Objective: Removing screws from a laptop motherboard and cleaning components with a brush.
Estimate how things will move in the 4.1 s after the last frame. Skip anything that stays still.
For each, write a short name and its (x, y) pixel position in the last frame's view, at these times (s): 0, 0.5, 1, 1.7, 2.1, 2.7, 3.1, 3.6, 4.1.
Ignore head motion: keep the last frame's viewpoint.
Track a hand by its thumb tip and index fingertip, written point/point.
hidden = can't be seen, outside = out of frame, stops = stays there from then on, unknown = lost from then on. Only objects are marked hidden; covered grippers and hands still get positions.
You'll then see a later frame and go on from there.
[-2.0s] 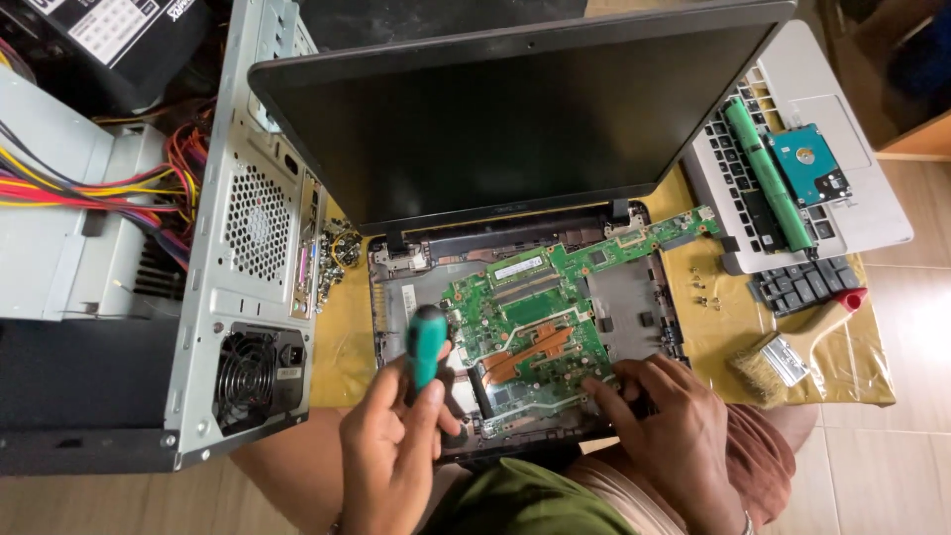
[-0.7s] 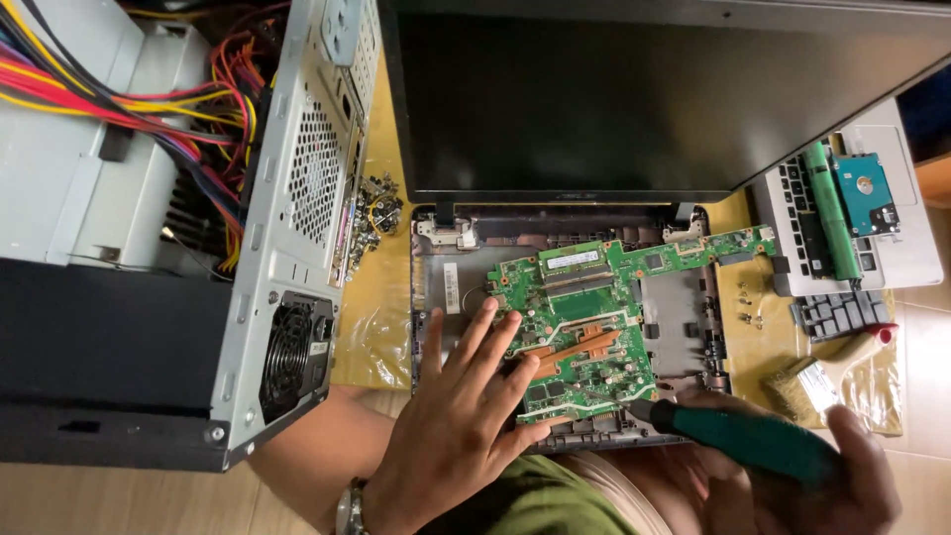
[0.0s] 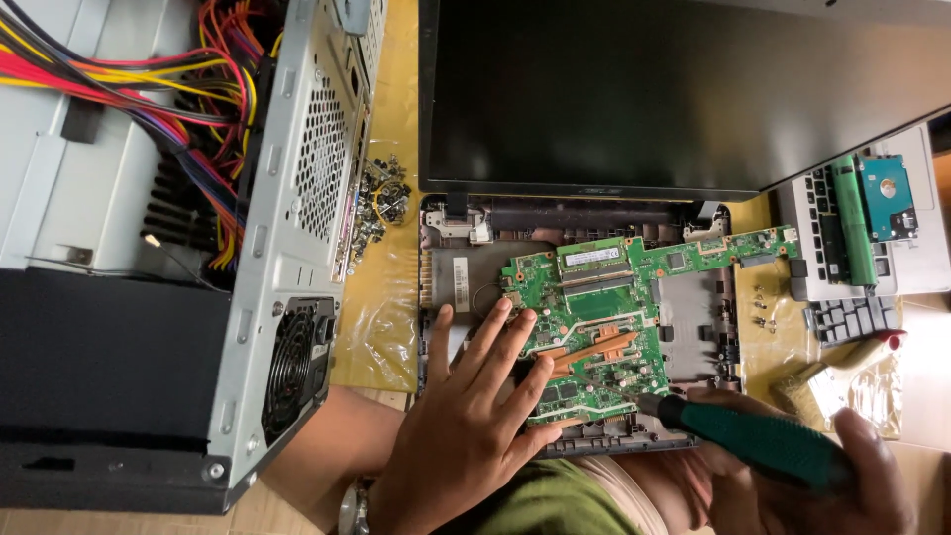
green-handled screwdriver: (728, 428) (685, 426) (688, 419) (691, 424) (694, 422) (690, 425) (692, 430) (676, 425) (682, 418)
left hand: (567, 424)/(549, 362) (563, 425)/(548, 365) (564, 428)/(551, 362) (564, 428)/(548, 363) (563, 427)/(549, 366) (563, 425)/(552, 362) (572, 433)/(556, 361) (646, 435)/(698, 391) (679, 435)/(696, 385)
right hand: (722, 427)/(855, 421) (707, 453)/(796, 395) (731, 474)/(761, 392) (722, 453)/(792, 416) (776, 486)/(793, 423) (731, 459)/(788, 418) (742, 501)/(773, 423) (677, 506)/(713, 407) (673, 458)/(738, 423)

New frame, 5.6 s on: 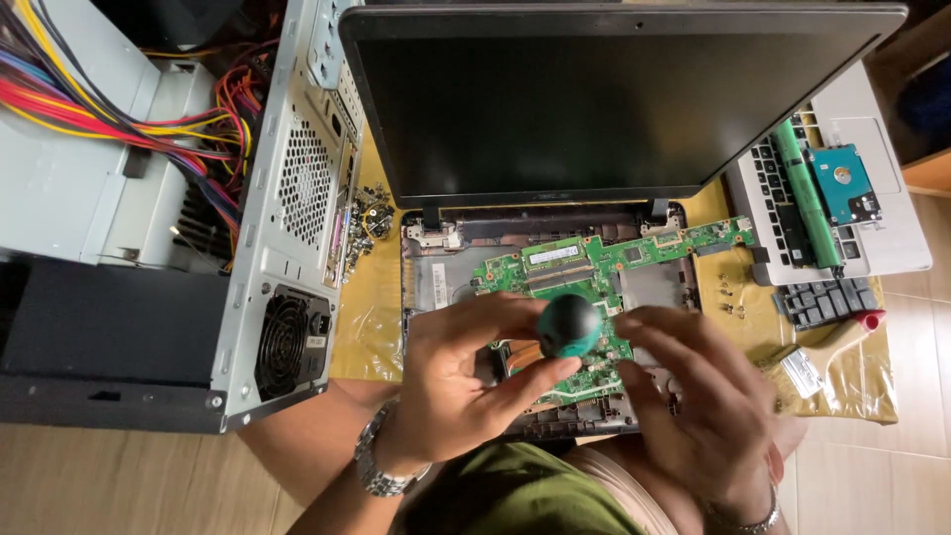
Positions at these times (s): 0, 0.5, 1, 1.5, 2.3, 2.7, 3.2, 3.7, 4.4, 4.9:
green-handled screwdriver: (568, 328) (527, 328) (476, 318) (454, 306) (477, 307) (489, 305) (510, 312) (548, 340) (533, 336) (544, 325)
left hand: (575, 365)/(565, 322) (567, 361)/(555, 338) (508, 340)/(499, 322) (480, 337)/(477, 309) (492, 334)/(493, 309) (504, 334)/(501, 304) (508, 339)/(504, 328) (530, 359)/(546, 318) (526, 362)/(528, 317) (551, 358)/(536, 305)
right hand: (619, 362)/(624, 337) (558, 379)/(559, 367) (718, 307)/(720, 299) (744, 310)/(743, 301) (580, 375)/(582, 363) (572, 369)/(576, 357) (573, 367)/(578, 357) (536, 407)/(588, 305) (547, 355)/(523, 299) (541, 335)/(557, 288)

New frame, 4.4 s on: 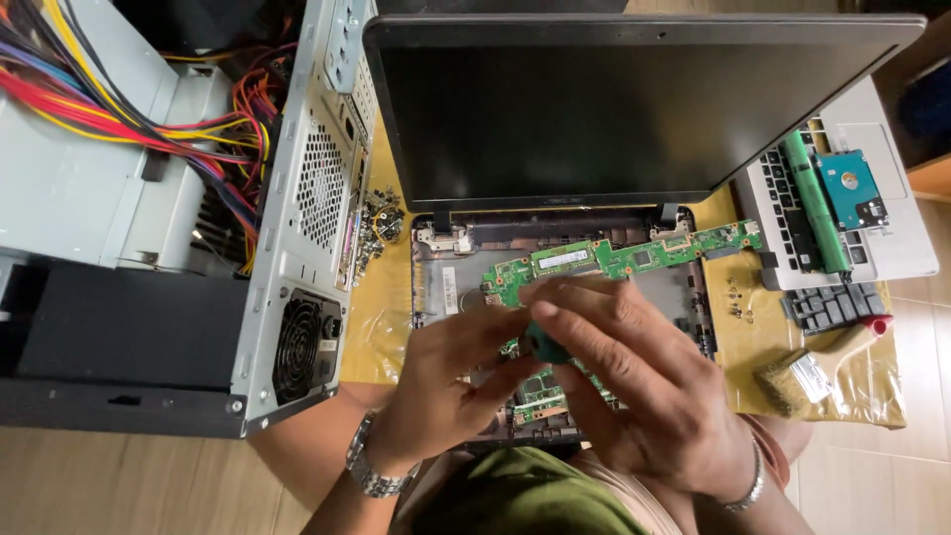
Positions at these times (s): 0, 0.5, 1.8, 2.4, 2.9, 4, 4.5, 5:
green-handled screwdriver: (545, 342) (555, 332) (543, 348) (551, 346) (572, 354) (571, 351) (576, 345) (521, 346)
left hand: (537, 367)/(539, 322) (562, 363)/(547, 310) (549, 384)/(560, 318) (579, 378)/(573, 307) (570, 383)/(579, 326) (580, 386)/(580, 327) (562, 373)/(559, 326) (558, 373)/(551, 335)
right hand: (561, 362)/(539, 307) (554, 341)/(571, 294) (546, 409)/(548, 347) (585, 365)/(573, 335) (604, 369)/(595, 335) (582, 370)/(596, 337) (588, 413)/(613, 310) (555, 379)/(564, 345)

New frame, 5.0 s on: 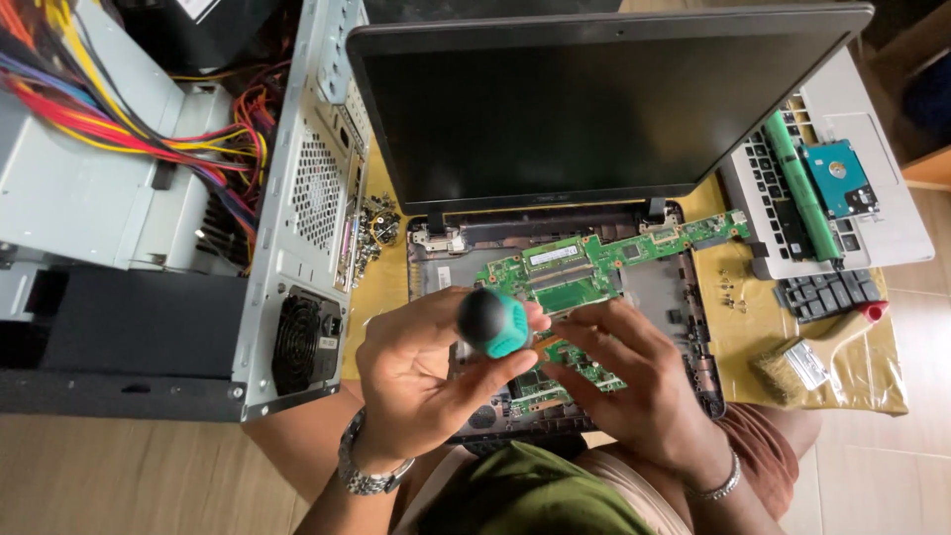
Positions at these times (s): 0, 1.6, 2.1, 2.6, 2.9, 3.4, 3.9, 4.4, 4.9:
green-handled screwdriver: (496, 324) (720, 428) (838, 250) (850, 232) stops
left hand: (536, 353)/(530, 318) (771, 448)/(790, 425) unknown
right hand: (545, 368)/(552, 335) (735, 459)/(755, 487) (812, 269)/(833, 320) (845, 249)/(861, 273) (847, 247)/(864, 248) (867, 266)/(884, 259) (672, 276)/(662, 252) (652, 260)/(628, 250) (613, 287)/(603, 261)

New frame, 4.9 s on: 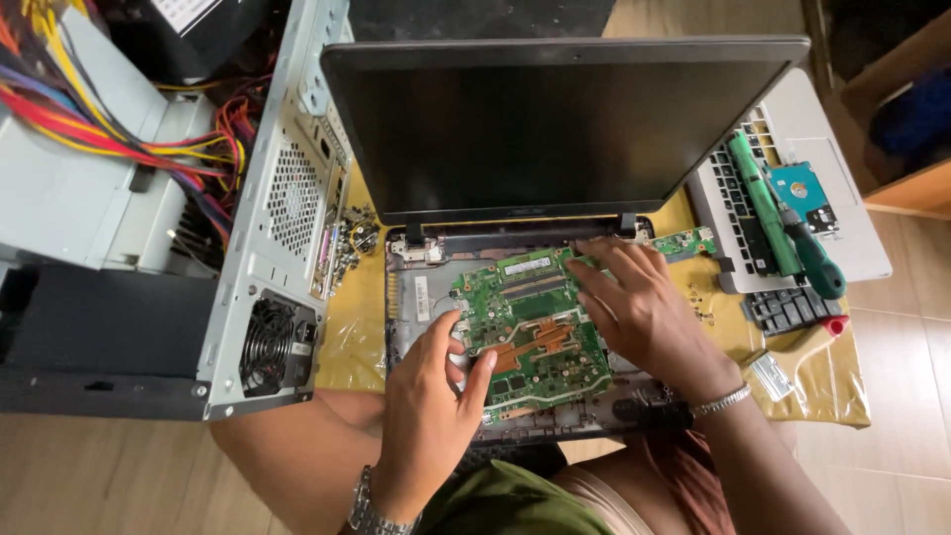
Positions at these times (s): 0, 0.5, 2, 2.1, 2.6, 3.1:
left hand: (489, 354)/(459, 314) (479, 312)/(489, 274) (474, 319)/(494, 272) (474, 322)/(494, 273) (479, 329)/(494, 282) (486, 326)/(499, 283)
right hand: (581, 293)/(571, 266) (570, 268)/(560, 250) (569, 263)/(562, 237) (556, 266)/(555, 238) (537, 252)/(538, 249) (569, 271)/(565, 267)

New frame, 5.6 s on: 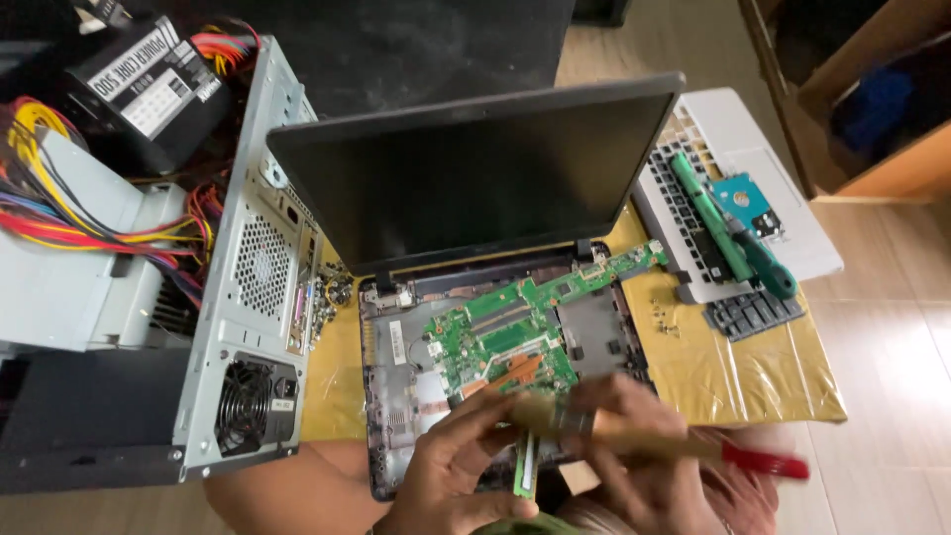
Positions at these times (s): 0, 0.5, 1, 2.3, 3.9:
wooden paintbrush with red tip: (632, 437) (621, 428) (612, 466) (530, 471) (641, 427)
green RAM stick with white label: (526, 462) (518, 438) (520, 427) (509, 459) (517, 454)
left hand: (527, 495)/(529, 398) (527, 480)/(514, 377) (521, 490)/(511, 378) (538, 522)/(521, 380) (522, 507)/(519, 400)
right hand: (603, 442)/(601, 411) (563, 439)/(554, 414) (565, 454)/(550, 432) (540, 531)/(531, 501) (568, 451)/(583, 416)

